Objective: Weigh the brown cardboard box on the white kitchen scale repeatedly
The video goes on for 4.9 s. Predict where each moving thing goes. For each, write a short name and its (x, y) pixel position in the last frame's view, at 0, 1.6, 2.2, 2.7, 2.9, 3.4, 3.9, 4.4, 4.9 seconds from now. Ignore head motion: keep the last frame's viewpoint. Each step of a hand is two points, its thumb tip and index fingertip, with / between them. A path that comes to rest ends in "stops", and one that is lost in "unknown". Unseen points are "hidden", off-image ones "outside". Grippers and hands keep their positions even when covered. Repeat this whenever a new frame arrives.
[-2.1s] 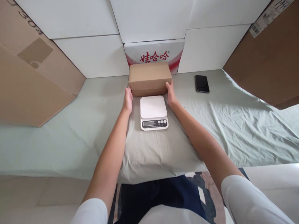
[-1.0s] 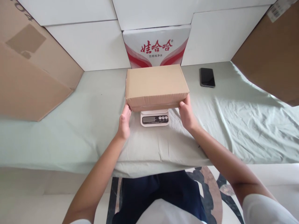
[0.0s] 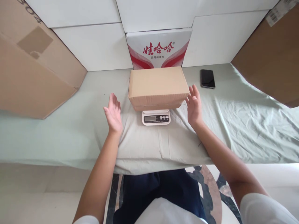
small brown cardboard box: (158, 88) (154, 68) (155, 74) (155, 74) (155, 74) (155, 73) (156, 84) (157, 89) (157, 89)
left hand: (99, 109)/(113, 92) (124, 75)/(134, 70) (111, 79)/(122, 75) (111, 78)/(122, 75) (124, 78)/(133, 76) (127, 76)/(138, 75) (121, 105)/(133, 92) unknown

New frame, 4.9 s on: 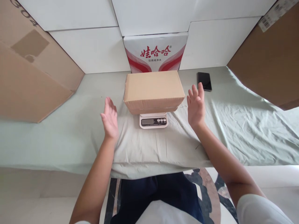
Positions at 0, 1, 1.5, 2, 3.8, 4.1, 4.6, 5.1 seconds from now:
small brown cardboard box: (154, 93) (154, 93) (154, 92) (153, 72) (152, 76) (151, 76) (152, 76) (154, 66)
left hand: (99, 112)/(109, 96) (113, 115)/(123, 99) (120, 115)/(131, 100) (116, 84)/(130, 76) (121, 81)/(130, 79) (124, 81)/(132, 79) (124, 82)/(131, 80) (120, 85)/(131, 77)
right hand: (195, 96)/(197, 81) (184, 103)/(183, 89) (174, 107)/(176, 91) (173, 85)/(176, 72) unknown

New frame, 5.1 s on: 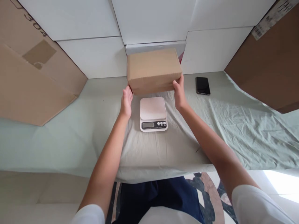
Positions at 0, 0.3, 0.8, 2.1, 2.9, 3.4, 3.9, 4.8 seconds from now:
small brown cardboard box: (154, 72) (157, 93) (155, 96) (155, 97) (154, 87) (151, 79) stops
left hand: (122, 89)/(132, 81) (122, 118)/(131, 102) unknown
right hand: (174, 83)/(177, 68) (178, 108)/(180, 92) (177, 112)/(178, 96) (188, 106)/(187, 94) (176, 95)/(174, 83) (169, 81)/(168, 75) (170, 82)/(169, 77) (167, 84)/(165, 78)

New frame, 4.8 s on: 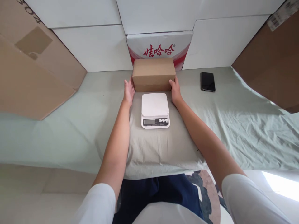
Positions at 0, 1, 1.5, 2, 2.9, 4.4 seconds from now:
small brown cardboard box: (154, 75) (157, 86) (158, 93) stops
left hand: (122, 78)/(134, 74) (120, 115)/(131, 93) (124, 120)/(131, 100) (124, 118)/(132, 98) (91, 110)/(102, 90) (122, 115)/(135, 99)
right hand: (170, 79)/(168, 72) (180, 104)/(181, 84) (180, 108)/(181, 90) (179, 109)/(181, 91) (201, 95)/(205, 84) (183, 107)/(184, 89)

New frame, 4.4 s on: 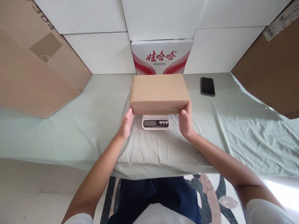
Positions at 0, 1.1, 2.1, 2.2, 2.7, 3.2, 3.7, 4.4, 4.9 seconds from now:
small brown cardboard box: (159, 95) (157, 79) (156, 79) (156, 79) (156, 78) (158, 83) (159, 96) stops
left hand: (125, 115)/(137, 101) (128, 81)/(138, 78) (128, 81)/(137, 79) (129, 81)/(139, 79) (130, 82)/(140, 78) (126, 104)/(136, 90) (127, 118)/(136, 102) (116, 113)/(125, 98) (112, 112)/(123, 97)
right hand: (182, 109)/(184, 93) (174, 81)/(176, 72) (175, 82)/(175, 75) (174, 83)/(173, 75) (172, 83)/(171, 76) (180, 97)/(181, 81) (180, 113)/(180, 96) (189, 110)/(192, 92) (190, 108)/(191, 94)

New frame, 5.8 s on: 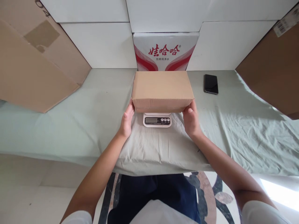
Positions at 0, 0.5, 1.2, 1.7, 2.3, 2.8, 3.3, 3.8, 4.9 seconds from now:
small brown cardboard box: (163, 92) (163, 73) (157, 74) (157, 74) (158, 74) (158, 69) (164, 85) (162, 91) (162, 92)
left hand: (123, 112)/(135, 97) (126, 87)/(140, 75) (124, 76)/(132, 72) (109, 78)/(122, 74) (130, 76)/(139, 75) (128, 74)/(138, 72) (127, 108)/(137, 93) (125, 112)/(135, 99) (121, 110)/(128, 95)
right hand: (189, 108)/(184, 94) (183, 89)/(186, 73) (181, 78)/(185, 72) (197, 77)/(197, 73) (173, 81)/(172, 74) (174, 77)/(176, 70) (180, 109)/(186, 92) (180, 113)/(183, 98) (190, 108)/(197, 92)

